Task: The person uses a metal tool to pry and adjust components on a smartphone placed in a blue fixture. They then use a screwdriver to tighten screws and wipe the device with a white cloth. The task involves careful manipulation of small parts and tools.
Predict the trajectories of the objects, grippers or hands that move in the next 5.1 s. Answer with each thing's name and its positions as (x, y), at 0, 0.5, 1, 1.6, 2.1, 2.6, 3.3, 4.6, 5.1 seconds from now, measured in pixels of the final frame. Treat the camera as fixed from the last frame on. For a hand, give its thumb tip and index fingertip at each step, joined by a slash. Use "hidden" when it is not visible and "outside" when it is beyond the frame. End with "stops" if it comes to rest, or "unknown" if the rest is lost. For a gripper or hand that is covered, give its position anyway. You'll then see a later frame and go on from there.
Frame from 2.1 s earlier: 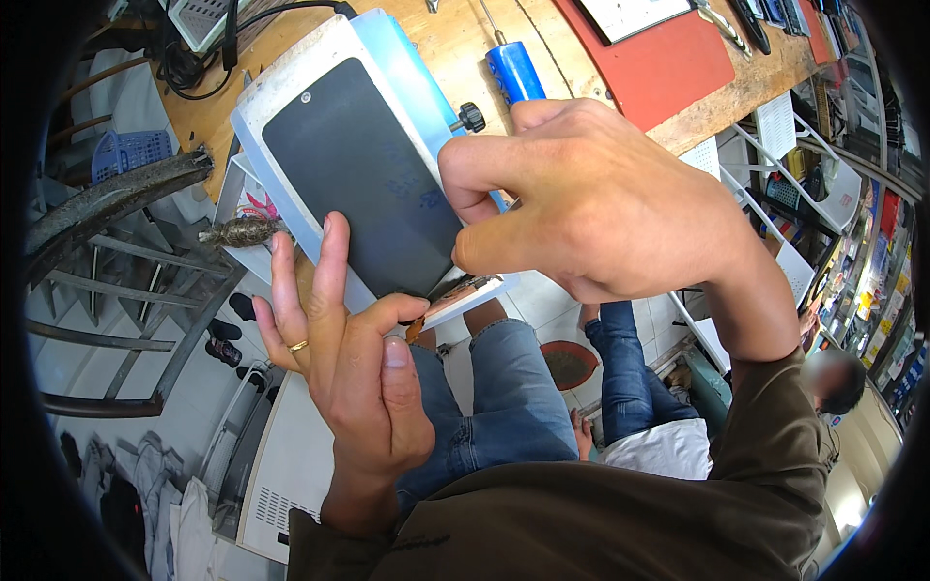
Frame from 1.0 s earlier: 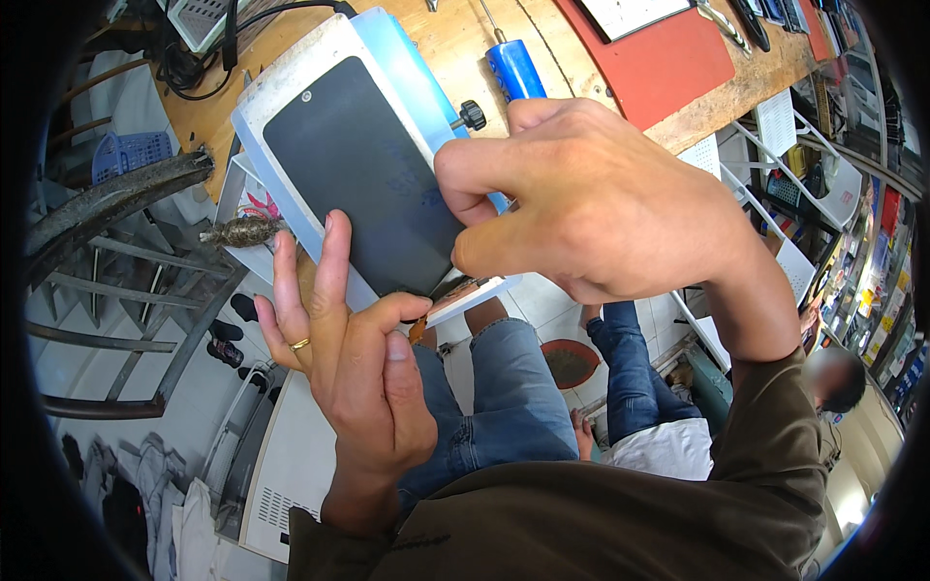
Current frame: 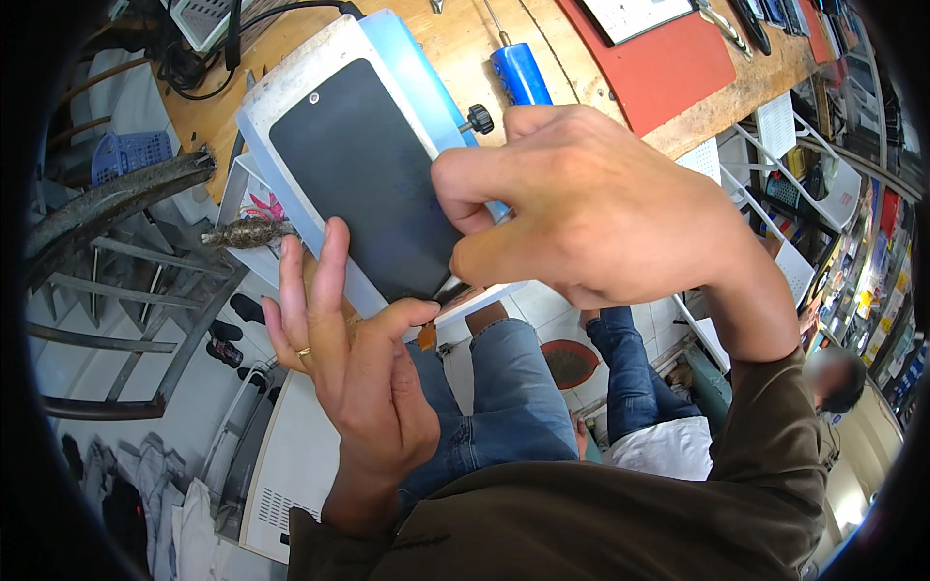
black phone screen with orange flex cable: (371, 180) (371, 179) (373, 181) (374, 181) (374, 184) (378, 194) (383, 194) (389, 184) (400, 181)
thin flat metal pry tool: (504, 219) (510, 216) (494, 227) (536, 201) (542, 214) (559, 205) (555, 269) (564, 246) (568, 251)
translucent plastic sheet: (296, 214) (296, 214) (296, 214) (296, 214) (296, 214) (296, 214) (296, 214) (315, 234) (322, 228)
left hand: (386, 334)/(419, 312) (379, 346)/(412, 308) (382, 353)/(417, 315) (387, 349)/(414, 312) (429, 352)/(425, 301) (430, 367)/(435, 324) (442, 372)/(451, 329) (339, 254)/(347, 239) (348, 244)/(348, 232)
right hand: (537, 276)/(509, 260) (543, 285)/(501, 262) (522, 281)/(496, 272) (556, 268)/(519, 249) (577, 240)/(537, 231) (570, 224)/(560, 189) (490, 304)/(511, 247) (496, 229)/(497, 230) (507, 242)/(510, 246)

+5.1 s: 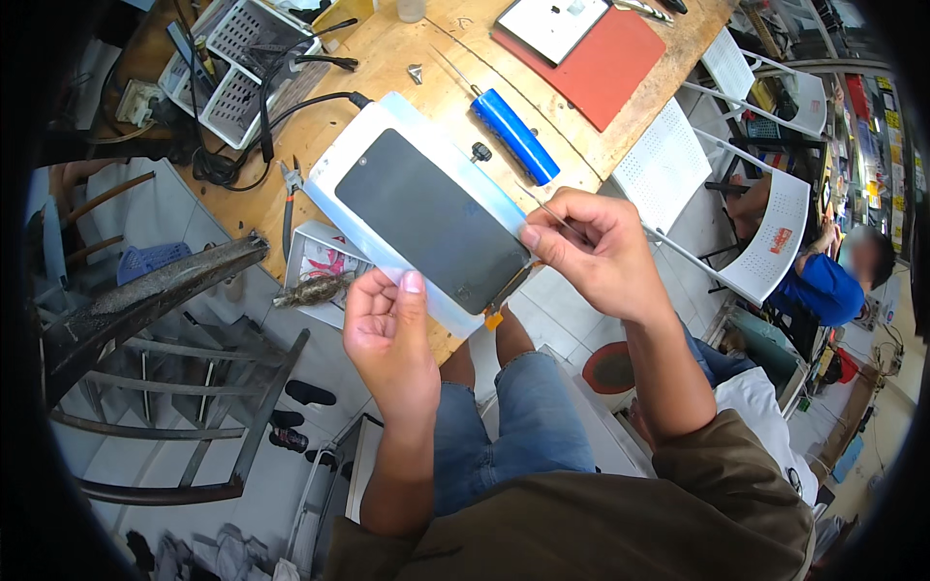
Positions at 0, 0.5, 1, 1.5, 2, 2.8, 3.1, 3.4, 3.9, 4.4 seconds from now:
black phone screen with orange flex cable: (430, 221) (434, 223) (434, 218) (450, 208) (429, 201) (410, 191) (415, 197) (415, 198) (407, 200) (406, 204)
thin flat metal pry tool: (573, 231) (525, 275) (467, 273) (494, 247) (456, 237) (438, 233) (451, 234) (597, 196) (530, 218) (537, 218)
translucent plastic sheet: (387, 259) (393, 259) (388, 256) (393, 247) (376, 239) (365, 228) (367, 231) (378, 240) stops
left hand: (405, 274)/(402, 267) (410, 285)/(402, 274) (412, 287)/(414, 272) (421, 281)/(419, 274) (426, 279)/(421, 274) (412, 274)/(412, 269) (410, 275)/(407, 268) (397, 278)/(368, 257) (442, 275)/(413, 228) (472, 284)/(390, 227)
right hand: (525, 238)/(529, 242) (509, 298)/(527, 228) (456, 298)/(495, 206) (482, 281)/(515, 187) (452, 278)/(483, 184) (438, 274)/(467, 184) (450, 268)/(480, 180) (570, 201)/(574, 179) (490, 250)/(520, 200) (509, 248)/(523, 202)

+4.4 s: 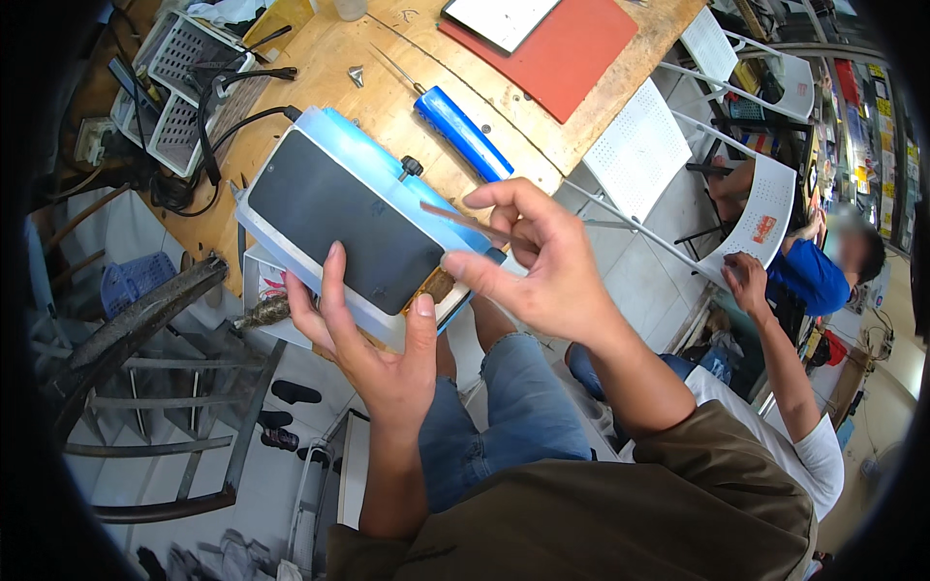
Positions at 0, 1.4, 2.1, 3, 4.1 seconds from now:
thin flat metal pry tool: (484, 228) (512, 126) stops
small white cloth pad: hidden hidden outside outside (565, 281)
left hand: (420, 299)/(332, 247) (345, 376)/(362, 380) (423, 401)/(422, 405) (419, 402)/(420, 407) (380, 406)/(377, 385)
right hand: (455, 262)/(470, 210) outside outside outside (565, 279)/(569, 265)

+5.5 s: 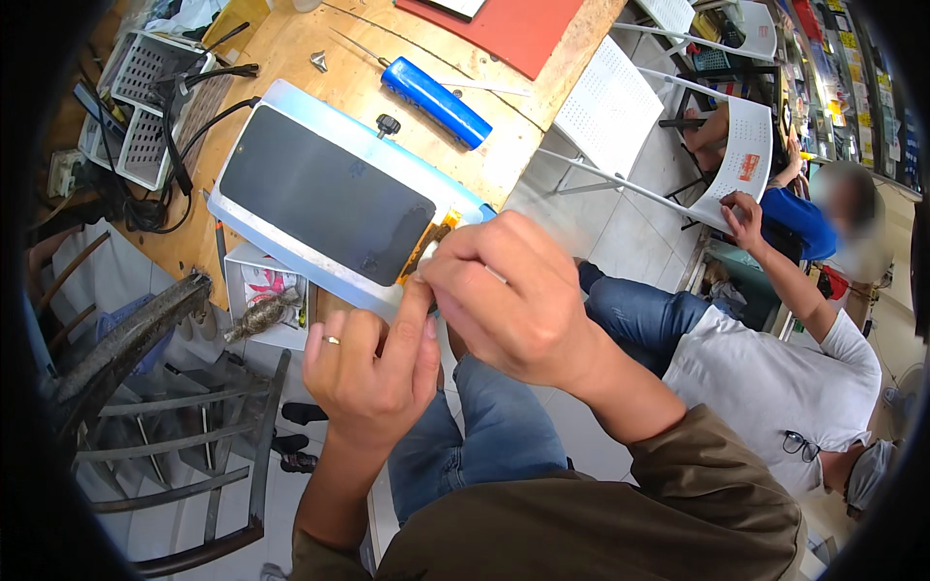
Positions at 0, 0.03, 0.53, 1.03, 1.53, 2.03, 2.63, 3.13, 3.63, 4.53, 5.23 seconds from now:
black phone screen with orange flex cable: (325, 195) (325, 195) (325, 195) (325, 195) (325, 178) (335, 179) (326, 174) stops
small white cloth pad: (429, 253) (429, 252) (425, 247) (421, 245) (412, 261) (420, 252) (405, 280) (404, 261) (418, 263) (428, 262) (432, 269)
left hand: (424, 318)/(422, 272) (424, 317)/(422, 272) (415, 319)/(419, 275) (400, 329)/(412, 289) (355, 255)/(408, 226) (356, 242)/(414, 229) stops
right hand: (462, 264)/(454, 247) (462, 263)/(454, 245) (454, 271)/(455, 254) (450, 270)/(441, 259) (445, 279)/(444, 269) (446, 281)/(440, 269) (434, 308)/(424, 299) (437, 301)/(429, 285) (439, 302)/(435, 291) (448, 299)/(448, 287) (451, 309)/(455, 298)

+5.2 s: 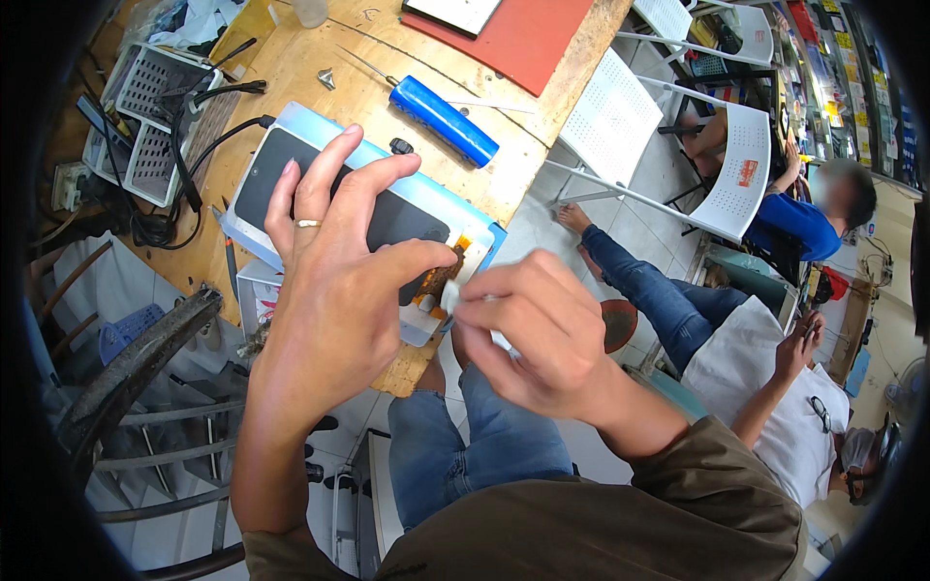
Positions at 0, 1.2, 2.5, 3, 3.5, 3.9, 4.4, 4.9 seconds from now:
small white cloth pad: (450, 296) hidden (452, 161) stops
left hand: (372, 274)/(433, 259) (416, 322)/(413, 313) (395, 333)/(389, 272) (409, 327)/(398, 240) (401, 317)/(430, 232) (394, 326)/(412, 237) (409, 316)/(431, 241) (404, 311)/(436, 254)
right hand: (465, 331)/(471, 322) (488, 344)/(467, 316) (476, 305)/(474, 287) (432, 331)/(432, 318) (431, 330)/(427, 326) (430, 327)/(430, 323) (429, 328)/(433, 327) (430, 332)/(435, 329)

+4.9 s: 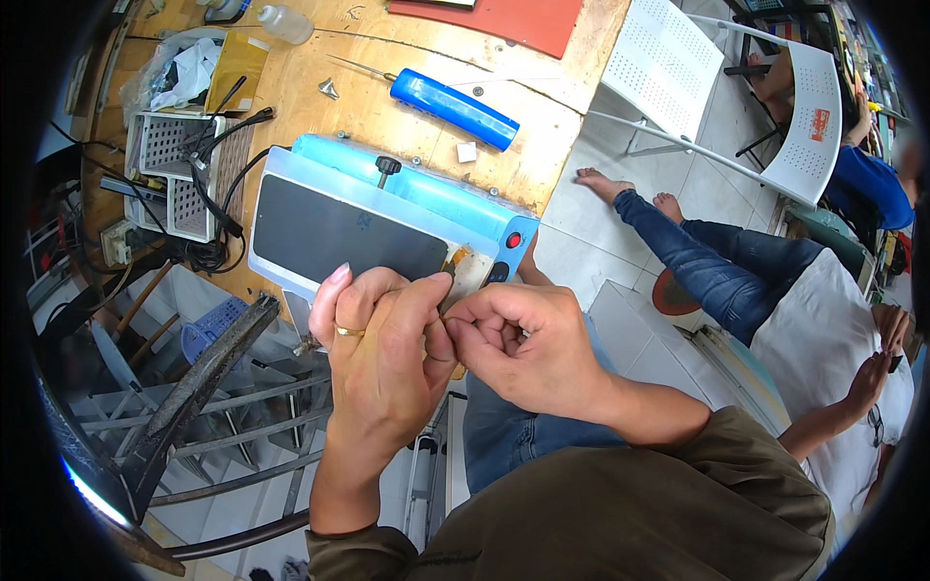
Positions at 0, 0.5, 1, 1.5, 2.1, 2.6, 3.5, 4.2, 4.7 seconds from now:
left hand: (427, 315)/(437, 268) (420, 317)/(435, 264) (420, 328)/(410, 269) (419, 314)/(430, 267) (415, 306)/(431, 274) (416, 305)/(422, 275) (420, 311)/(422, 305) (420, 303)/(423, 295) (420, 302)/(423, 292)

